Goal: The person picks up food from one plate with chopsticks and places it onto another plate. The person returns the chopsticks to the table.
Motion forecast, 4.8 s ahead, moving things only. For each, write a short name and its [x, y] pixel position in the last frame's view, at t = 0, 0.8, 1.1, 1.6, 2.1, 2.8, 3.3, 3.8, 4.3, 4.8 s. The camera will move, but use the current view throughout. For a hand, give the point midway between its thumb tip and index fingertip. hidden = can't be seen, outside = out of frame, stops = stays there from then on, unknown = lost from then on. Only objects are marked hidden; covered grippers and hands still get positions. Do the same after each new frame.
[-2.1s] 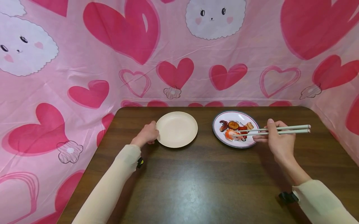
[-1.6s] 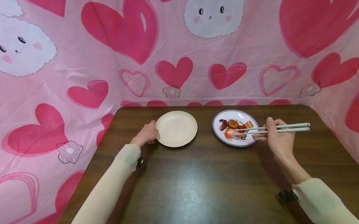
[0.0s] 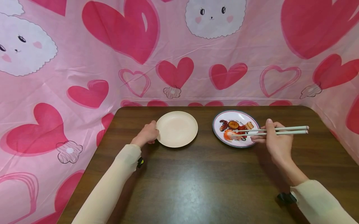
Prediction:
pair of pale green chopsticks: [270, 132] [272, 128] [271, 127] [267, 125] [261, 123] [248, 116] [235, 113] [225, 114] [215, 114] [207, 116]
orange shrimp: [229, 134] [226, 129] [225, 129] [222, 126] [217, 125] [207, 120] [198, 119] [191, 121] [185, 123] [180, 125]
right hand: [267, 123] [268, 119] [267, 118] [263, 116] [257, 114] [243, 108] [230, 106] [221, 106] [211, 106] [204, 108]

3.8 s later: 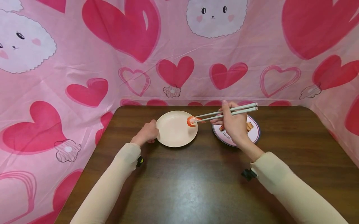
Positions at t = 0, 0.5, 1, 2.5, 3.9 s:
pair of pale green chopsticks: [225, 114] [215, 114] [207, 116] [198, 122] [198, 122]
orange shrimp: [191, 121] [185, 122] [180, 124] [175, 132] [175, 132]
right hand: [222, 106] [211, 106] [204, 108] [195, 116] [194, 116]

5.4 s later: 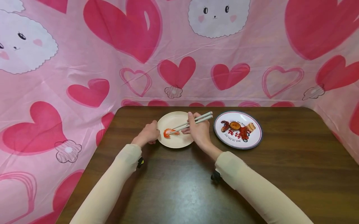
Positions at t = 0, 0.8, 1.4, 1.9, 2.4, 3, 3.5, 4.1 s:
pair of pale green chopsticks: [191, 123] [190, 124] [191, 125] [192, 125] [192, 126] [196, 126] [201, 127] [206, 128]
right hand: [188, 117] [188, 119] [189, 120] [188, 120] [189, 120] [192, 120] [196, 122] [200, 122]

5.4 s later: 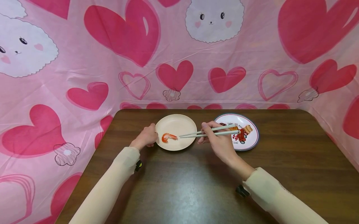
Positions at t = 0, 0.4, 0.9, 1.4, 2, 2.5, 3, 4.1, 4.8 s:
pair of pale green chopsticks: [209, 133] [212, 134] [215, 134] [220, 132] [223, 132] [226, 131] [231, 132] [237, 131] [245, 131]
right hand: [201, 128] [205, 130] [208, 129] [212, 127] [217, 126] [220, 126] [224, 125] [230, 125] [238, 125]

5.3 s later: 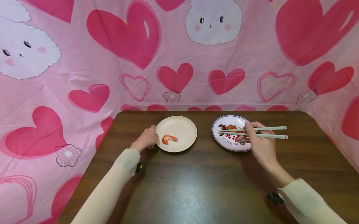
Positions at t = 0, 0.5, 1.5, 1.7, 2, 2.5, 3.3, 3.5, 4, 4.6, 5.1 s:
pair of pale green chopsticks: [252, 132] [260, 133] [271, 135] [272, 135] [273, 136] [277, 135] [280, 134] [279, 135] [277, 135] stops
right hand: [245, 126] [254, 126] [265, 128] [266, 128] [267, 128] [272, 128] [276, 127] [276, 127] [272, 128] stops

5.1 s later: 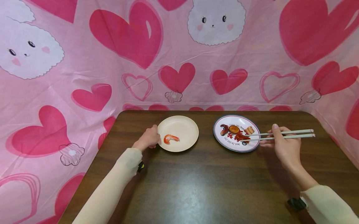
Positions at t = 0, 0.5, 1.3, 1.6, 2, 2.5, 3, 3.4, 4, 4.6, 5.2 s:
reddish-brown chicken wing: [242, 138] [241, 139] [238, 139] [238, 139] [238, 139] [239, 140] [238, 140] [238, 139] [236, 136] [235, 134] [233, 134]

